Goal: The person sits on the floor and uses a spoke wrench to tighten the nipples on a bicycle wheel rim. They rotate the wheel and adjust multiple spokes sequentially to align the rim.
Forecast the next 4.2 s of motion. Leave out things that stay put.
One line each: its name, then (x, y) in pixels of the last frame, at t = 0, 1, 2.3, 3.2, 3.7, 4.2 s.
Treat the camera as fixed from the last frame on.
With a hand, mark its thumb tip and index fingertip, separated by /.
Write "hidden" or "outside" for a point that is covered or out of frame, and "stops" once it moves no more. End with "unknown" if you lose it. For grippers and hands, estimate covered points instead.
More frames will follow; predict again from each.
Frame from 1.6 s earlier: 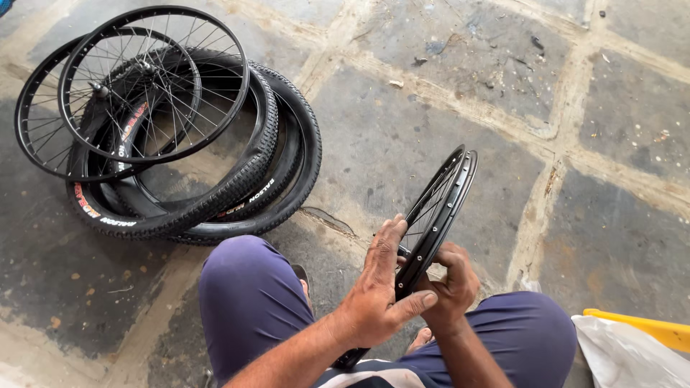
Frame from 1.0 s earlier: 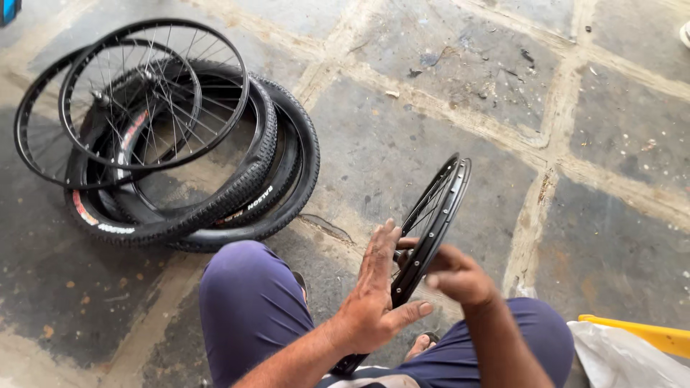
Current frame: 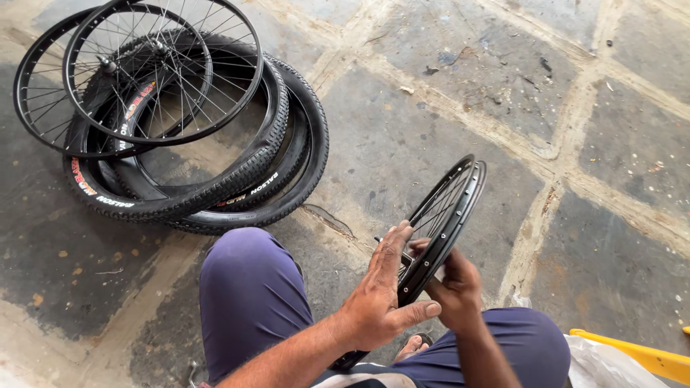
small metal spoke wrench: (439, 274) (440, 276) (440, 279) (436, 278) (424, 274) hidden
left hand: (436, 307)/(402, 228) (434, 308)/(402, 230) (435, 310)/(405, 231) (424, 314)/(396, 237) (403, 298)/(412, 235) (423, 307)/(390, 228)
right hand: (418, 274)/(421, 249) (421, 268)/(435, 260) (413, 256)/(443, 263) (407, 266)/(429, 263) (418, 274)/(421, 258) (424, 275)/(415, 263)

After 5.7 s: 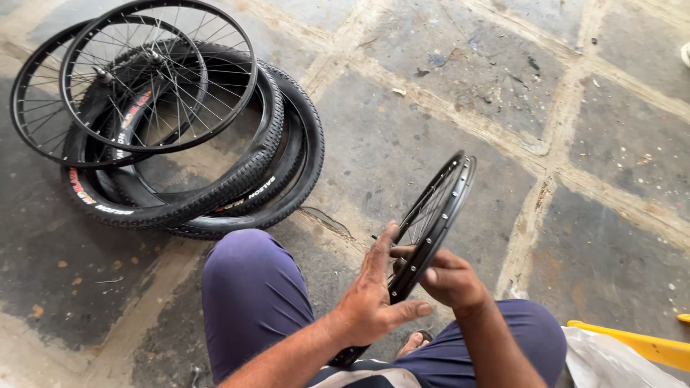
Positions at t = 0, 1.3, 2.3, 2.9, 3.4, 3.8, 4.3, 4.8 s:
black spoked bicycle wheel: (411, 253) (410, 258) (412, 246) (391, 253) (393, 252) (400, 255) (402, 253) (395, 250)
small metal spoke wrench: hidden (439, 272) (438, 256) hidden hidden hidden (427, 252) (426, 257)
left hand: (427, 310)/(387, 227) (407, 253)/(427, 255) (386, 313)/(396, 250) (390, 293)/(375, 216) (400, 293)/(373, 216) (417, 295)/(378, 222) (417, 298)/(379, 222) (408, 298)/(375, 219)
right hand: (431, 278)/(402, 258) (413, 256)/(427, 248) (419, 246)/(422, 233) (421, 240)/(408, 228) (397, 248)/(399, 224) (423, 257)/(419, 244) (403, 245)/(415, 226) (401, 262)/(387, 229)

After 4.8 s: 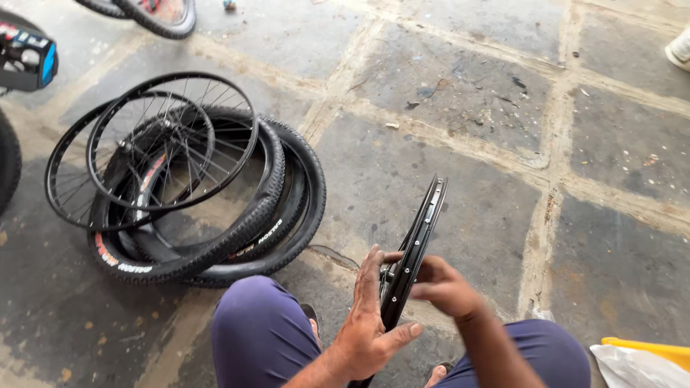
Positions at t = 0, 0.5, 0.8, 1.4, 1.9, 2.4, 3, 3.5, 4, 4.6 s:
black spoked bicycle wheel: (402, 280) (407, 284) (411, 280) (413, 282) (418, 282) (427, 285) (418, 285) stops
small metal spoke wrench: (434, 284) (433, 289) hidden hidden hidden hidden hidden hidden (439, 299) hidden
left hand: (420, 329)/(378, 251) (418, 344)/(379, 272) (417, 346)/(383, 273) (426, 345)/(382, 273) (414, 365)/(390, 295) (418, 345)/(420, 277) (409, 347)/(392, 267) (412, 351)/(390, 267) (412, 350)/(390, 267) (408, 342)/(389, 263)
right hand: (411, 292)/(393, 260) (406, 290)/(417, 276) (440, 289)/(411, 266) (409, 288)/(396, 269) (414, 267)/(409, 258) (457, 256)/(460, 247) (436, 277)/(416, 271) (433, 308)/(411, 265) (413, 295)/(427, 284) (434, 288)/(408, 271)

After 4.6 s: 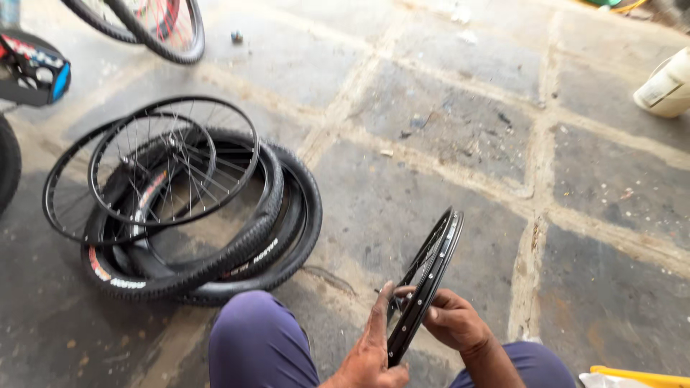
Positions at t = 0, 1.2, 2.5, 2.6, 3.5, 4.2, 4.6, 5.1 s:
black spoked bicycle wheel: (413, 302) (406, 307) (412, 313) (415, 308) (400, 302) (403, 305) (389, 302) (391, 304)
small metal spoke wrench: hidden (436, 316) hidden hidden hidden (431, 303) (407, 290) (408, 292)
left hand: (401, 364)/(383, 284) (402, 303)/(423, 300) (392, 339)/(398, 312) outside/(390, 335) (405, 343)/(378, 272) (421, 342)/(384, 271) (400, 333)/(370, 269) (404, 338)/(371, 271)
right hand: (427, 309)/(402, 292) (403, 313)/(417, 294) (442, 322)/(430, 307) (441, 311)/(427, 302) (410, 310)/(398, 275) (421, 302)/(431, 299) (399, 307)/(409, 295) (413, 292)/(401, 277)

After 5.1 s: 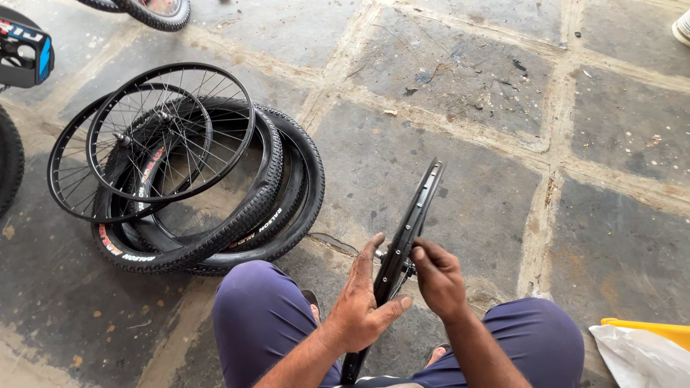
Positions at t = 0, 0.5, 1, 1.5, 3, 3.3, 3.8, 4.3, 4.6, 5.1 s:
black spoked bicycle wheel: (396, 267) (395, 266) (396, 267) (404, 267) (418, 265) (416, 266) (417, 267) (416, 268) (412, 267) (406, 264)
small metal spoke wrench: (413, 254) (413, 262) hidden hidden hidden hidden (442, 275) (443, 273) (435, 272) (423, 270)
left hand: (408, 300)/(374, 236) (409, 298)/(372, 236) (409, 302)/(373, 238) (421, 313)/(383, 242) (423, 321)/(391, 245) (424, 318)/(382, 244) (431, 316)/(389, 246) (430, 315)/(390, 247) (422, 314)/(383, 246) (414, 309)/(379, 245)
right hand: (418, 254)/(405, 240) (400, 263)/(412, 251) (411, 256)/(399, 238) (418, 282)/(403, 247) (396, 264)/(407, 247) (430, 283)/(412, 265) (421, 269)/(426, 256) (409, 266)/(429, 258) (417, 270)/(417, 258) (400, 277)/(400, 253)

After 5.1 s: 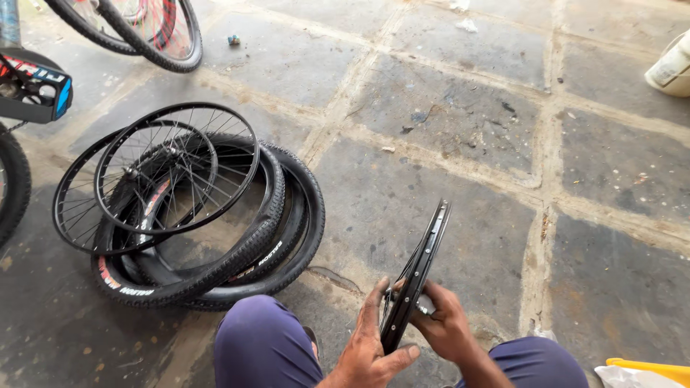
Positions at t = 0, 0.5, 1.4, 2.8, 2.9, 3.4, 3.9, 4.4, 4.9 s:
black spoked bicycle wheel: (406, 300) (411, 304) (409, 302) (421, 302) (420, 303) (421, 301) (416, 309) (404, 307) (408, 298)
left hand: (415, 347)/(379, 280) (423, 355)/(382, 283) (421, 359)/(382, 285) (428, 376)/(388, 294) (427, 375)/(390, 294) (404, 386)/(403, 326) (417, 358)/(413, 301) (398, 349)/(381, 272) (399, 346)/(381, 268)
right hand: (401, 313)/(400, 288) (425, 305)/(412, 281) (422, 317)/(407, 286) (427, 325)/(426, 292) (421, 339)/(420, 297) (440, 300)/(430, 290) (453, 272)/(446, 264) (416, 297)/(399, 282) (392, 296)/(402, 288)

